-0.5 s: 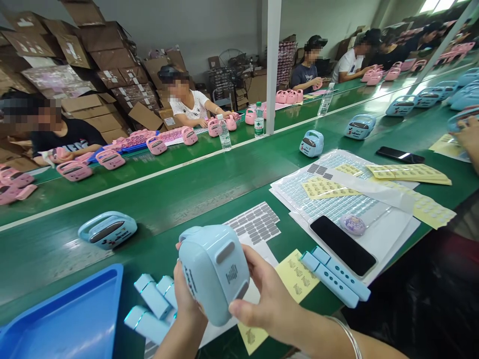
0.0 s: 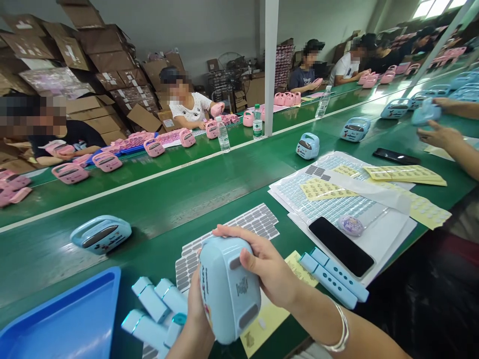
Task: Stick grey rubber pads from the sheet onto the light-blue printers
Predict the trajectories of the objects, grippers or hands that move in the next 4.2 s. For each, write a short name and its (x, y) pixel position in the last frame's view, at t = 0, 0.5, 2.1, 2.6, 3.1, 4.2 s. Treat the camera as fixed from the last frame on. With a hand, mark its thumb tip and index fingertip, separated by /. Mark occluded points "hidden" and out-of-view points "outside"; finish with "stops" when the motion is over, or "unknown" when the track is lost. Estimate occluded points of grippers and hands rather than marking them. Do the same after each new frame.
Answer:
light-blue printer: (229, 287) (229, 273) (152, 213) stops
white backing strip with a few grey pads: (216, 336) (216, 336) (216, 336) (216, 336) (216, 336) (216, 297)
light-blue toy microphone: (144, 330) (144, 330) (144, 330) (144, 330) (146, 311) (142, 313)
light-blue toy microphone: (174, 331) (174, 331) (174, 331) (174, 331) (179, 332) (152, 334)
right hand: (239, 248)/(218, 230) (263, 235)/(238, 234) unknown

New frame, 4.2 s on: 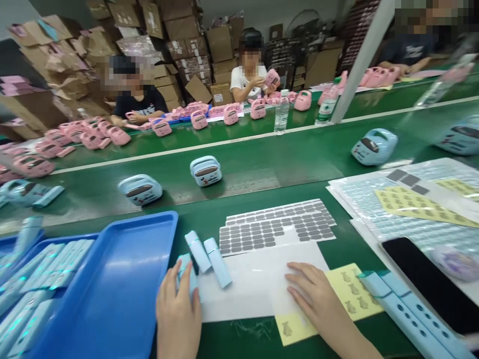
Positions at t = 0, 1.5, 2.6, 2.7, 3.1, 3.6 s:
white backing strip with a few grey pads: (254, 281) (308, 263) (302, 265) (302, 259) (288, 263) (279, 267)
light-blue toy microphone: (184, 267) (189, 282) stops
light-blue toy microphone: (193, 291) (185, 299) stops
left hand: (199, 283)/(196, 263) (237, 281)/(237, 258) (269, 285)/(266, 260) stops
right hand: (298, 285)/(287, 274) (388, 237)/(393, 219) (276, 275)/(274, 275) (277, 272)/(274, 274) (283, 272)/(281, 274) (281, 279)/(278, 277)

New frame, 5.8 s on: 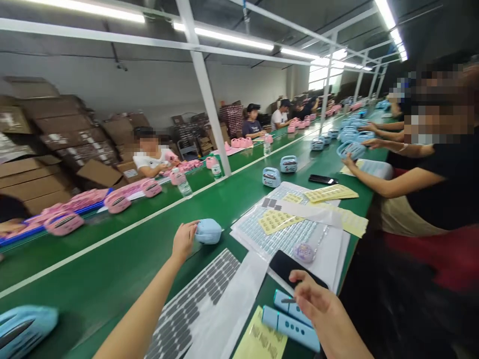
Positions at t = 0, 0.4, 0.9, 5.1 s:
light-blue printer: (208, 231) (185, 294) (189, 341) (59, 311)
white backing strip with a few grey pads: (236, 304) (236, 304) (236, 304) (231, 312)
left hand: (196, 224)/(199, 232) (147, 267)/(159, 276) (148, 288)/(157, 309) (128, 272)/(114, 260)
right hand: (295, 298)/(300, 302) (217, 295)/(223, 297) (175, 341)/(182, 342) (241, 311)/(253, 286)

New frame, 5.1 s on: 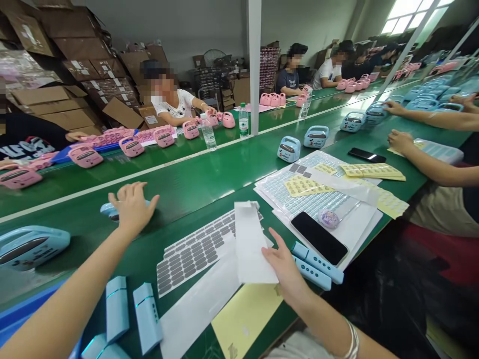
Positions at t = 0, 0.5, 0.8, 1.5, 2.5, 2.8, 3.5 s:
white backing strip with a few grey pads: (251, 244) (230, 264) (231, 293) outside (227, 317) (183, 249) (206, 266)
left hand: (161, 196)/(147, 185) (223, 241)/(218, 233) (211, 287)/(218, 267) outside (210, 333)/(212, 332) (213, 275)/(212, 270) (195, 307)/(206, 305)
right hand: (262, 244)/(271, 231) (244, 304)/(239, 308) (281, 281)/(260, 251) outside (229, 298)/(229, 310) (227, 263)/(221, 261) (233, 285)/(248, 234)

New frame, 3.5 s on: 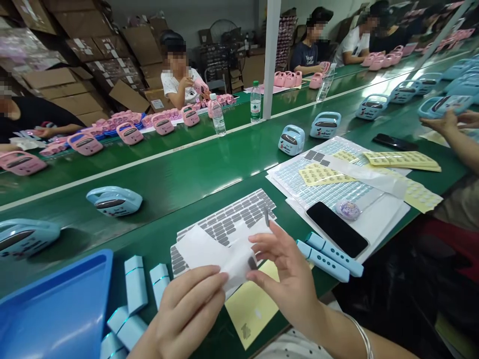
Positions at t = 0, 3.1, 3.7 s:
white backing strip with a few grey pads: (221, 254) (174, 292) (250, 258)
left hand: (211, 295)/(222, 294) (193, 221)/(195, 216) (288, 226)/(284, 219)
right hand: (250, 275)/(267, 223) (304, 240)/(294, 214) (307, 241)/(317, 209)

